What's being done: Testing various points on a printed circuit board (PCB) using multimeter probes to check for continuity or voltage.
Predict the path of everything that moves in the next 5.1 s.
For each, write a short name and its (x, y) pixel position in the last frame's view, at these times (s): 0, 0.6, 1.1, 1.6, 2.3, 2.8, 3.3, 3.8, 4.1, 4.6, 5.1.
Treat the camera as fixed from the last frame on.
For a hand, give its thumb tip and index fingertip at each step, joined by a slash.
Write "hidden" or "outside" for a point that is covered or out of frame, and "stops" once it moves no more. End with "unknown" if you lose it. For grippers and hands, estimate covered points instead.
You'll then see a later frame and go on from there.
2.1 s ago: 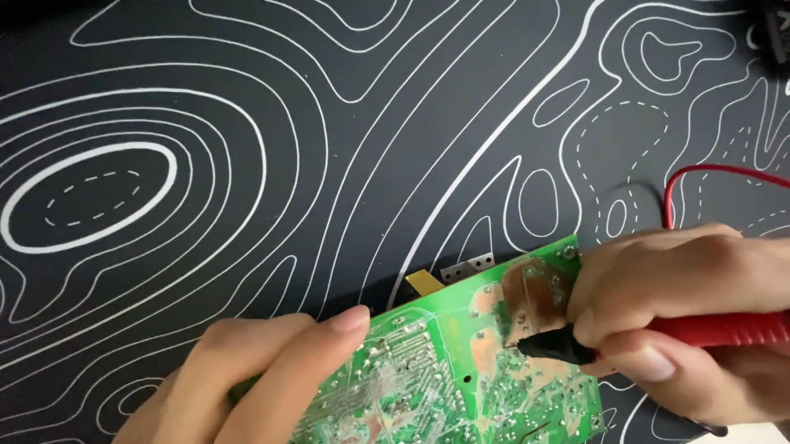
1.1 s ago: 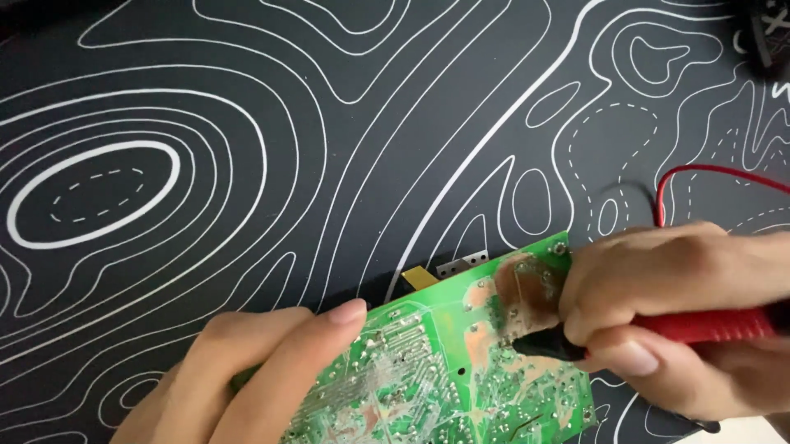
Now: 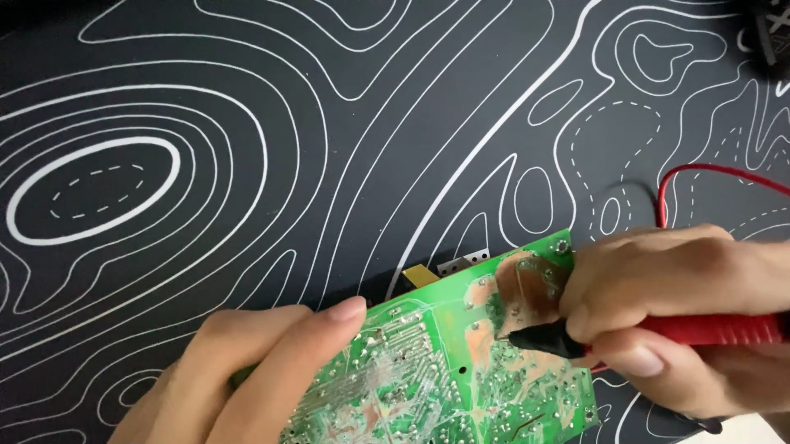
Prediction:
green printed circuit board: (443, 359) (443, 372) (450, 376) (459, 394) (447, 395) (422, 365) (427, 368) (437, 372) (443, 371) (459, 393) (466, 404)
red multimeter probe: (679, 331) (684, 320) (681, 318) (714, 333) (697, 322) outside outside outside outside outside outside
black multimeter probe: hidden hidden hidden hidden hidden (675, 418) (768, 381) (747, 150) (750, 113) outside (714, 123)
left hand: outside/(355, 298) outside/(359, 299) outside/(357, 298) outside/(362, 296) outside/(360, 287) outside/(329, 279) outside/(341, 287) outside/(344, 277) outside/(345, 274) outside/(356, 283) outside/(354, 283)
right hand: (611, 348)/(570, 321) (606, 328)/(577, 332) (593, 326)/(576, 342) (625, 350)/(592, 332) (611, 339)/(582, 319) (704, 442)/(740, 379) (761, 388)/(735, 361) (769, 163)/(737, 134) (736, 152)/(787, 119) (787, 221)/outside (684, 199)/outside

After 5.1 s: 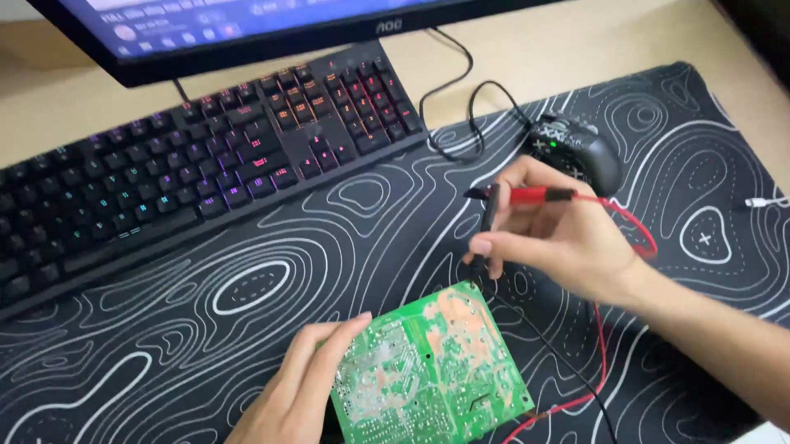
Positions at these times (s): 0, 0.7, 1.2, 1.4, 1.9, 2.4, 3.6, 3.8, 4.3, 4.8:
green printed circuit board: (427, 369) (422, 362) (416, 357) (418, 359) (423, 362) (416, 349) stops
red multimeter probe: (523, 195) (659, 143) (564, 283) (528, 335) (536, 324) (530, 317) stops
black multimeter probe: (485, 228) (521, 243) stops
left hand: (401, 423)/(371, 316) (388, 396)/(371, 316) (388, 400)/(369, 319) (388, 409)/(368, 321) (395, 410)/(369, 326) (382, 380)/(370, 324) (389, 394)/(371, 326) stops
right hand: (476, 252)/(500, 218) (641, 174)/(626, 126) unknown

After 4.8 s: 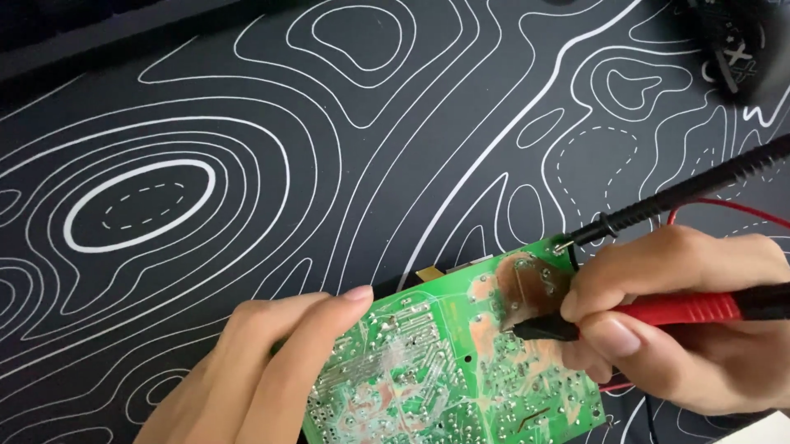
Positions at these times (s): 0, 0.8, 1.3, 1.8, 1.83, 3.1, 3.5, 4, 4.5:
green printed circuit board: (451, 354) (449, 354) (451, 357) (455, 359) (456, 360) (471, 362) (466, 342) (456, 321) (474, 353)
red multimeter probe: (667, 310) (663, 302) (659, 297) (652, 294) (651, 295) (670, 316) (675, 315) (666, 310) (675, 306)
left hand: (399, 427)/(364, 285) (394, 422)/(365, 286) (407, 437)/(369, 284) outside/(369, 280) outside/(369, 281) (416, 420)/(376, 277) (369, 370)/(368, 271) (364, 334)/(362, 266) (377, 373)/(376, 278)
right hand: (598, 321)/(576, 305) (597, 318)/(574, 301) (591, 315)/(571, 301) (585, 312)/(566, 302) (584, 313)/(565, 304) (621, 341)/(587, 342) (613, 336)/(599, 336) (613, 329)/(588, 329) (618, 329)/(590, 330)

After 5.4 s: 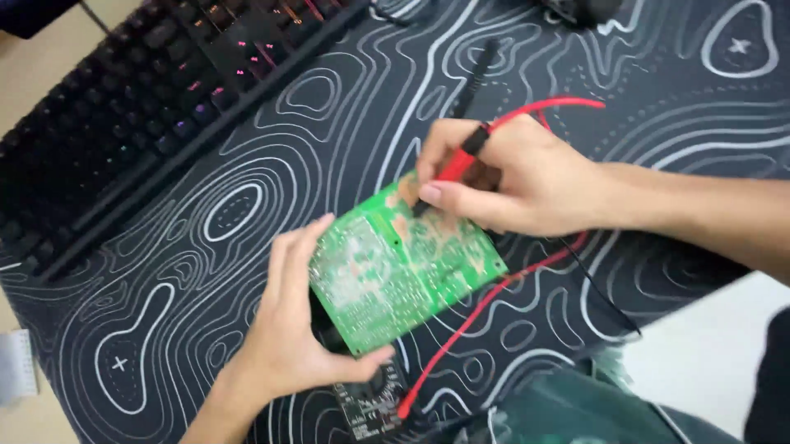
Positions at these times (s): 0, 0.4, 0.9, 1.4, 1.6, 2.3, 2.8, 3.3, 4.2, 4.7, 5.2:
green printed circuit board: (402, 261) (403, 268) (404, 259) (397, 257) (398, 254) (380, 234) (379, 227) (381, 228) (384, 231) stops
red multimeter probe: (453, 168) (451, 174) (459, 170) (463, 167) (466, 165) (494, 178) (496, 183) (483, 178) (511, 180) (503, 178) (506, 177)
left hand: (390, 351)/(328, 217) (394, 356)/(330, 223) (394, 357)/(330, 219) (396, 353)/(329, 216) (397, 352)/(331, 217) (350, 281)/(349, 220) (344, 264)/(348, 220) (346, 266)/(350, 220) (353, 272)/(349, 217) (353, 273)/(349, 218) (354, 278)/(348, 221)
right hand: (428, 194)/(428, 190) (423, 204)/(430, 198) (429, 198)/(429, 190) (431, 184)/(432, 186) (436, 183)/(436, 184) (463, 201)/(467, 201) (458, 204)/(481, 215) (458, 201)/(450, 194) (465, 203)/(489, 222) (460, 199)/(480, 215) (465, 201)/(481, 215)

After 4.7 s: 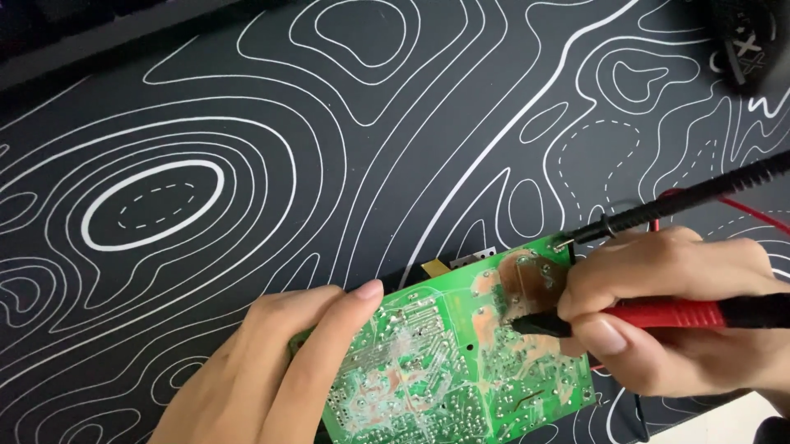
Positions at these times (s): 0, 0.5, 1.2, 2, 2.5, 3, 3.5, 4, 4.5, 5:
red multimeter probe: (657, 314) (660, 313) (656, 345) (647, 360) (646, 349) (640, 343) (643, 362) (652, 377) (669, 410) (702, 368)
left hand: (396, 428)/(376, 286) (396, 437)/(374, 290) (396, 441)/(373, 289) (397, 440)/(373, 289) outside/(372, 291) outside/(371, 292) outside/(370, 293) outside/(371, 295) outside/(368, 292) outside/(369, 294)
right hand: (582, 323)/(572, 329) (583, 326)/(572, 329) (575, 347)/(565, 349) (577, 356)/(567, 365) (562, 348)/(558, 371) (562, 347)/(554, 367) (564, 362)/(552, 365) (565, 358)/(557, 368) (591, 392)/(580, 385) (698, 365)/(651, 344)

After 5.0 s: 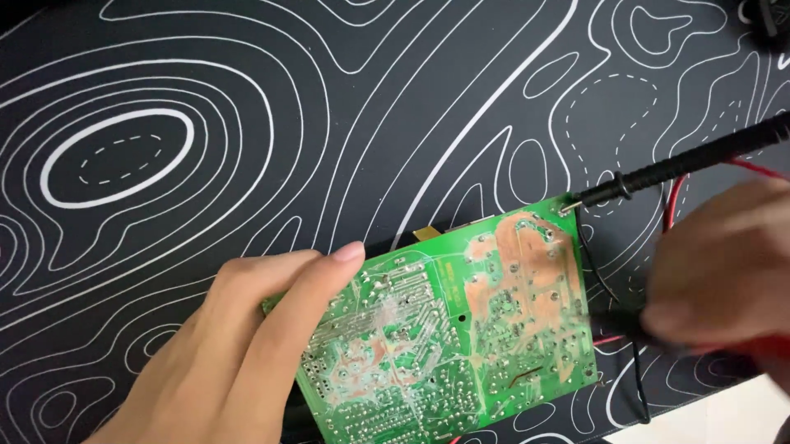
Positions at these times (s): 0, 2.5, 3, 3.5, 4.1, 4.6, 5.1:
green printed circuit board: (442, 327) (431, 314) stops
red multimeter probe: (716, 343) hidden hidden (731, 347) (732, 345) (736, 361) (744, 367)
left hand: outside/(354, 255) (381, 423)/(328, 232) (378, 420)/(326, 233) (375, 430)/(322, 235) (361, 422)/(320, 231) (361, 426)/(318, 232) (369, 422)/(320, 233)

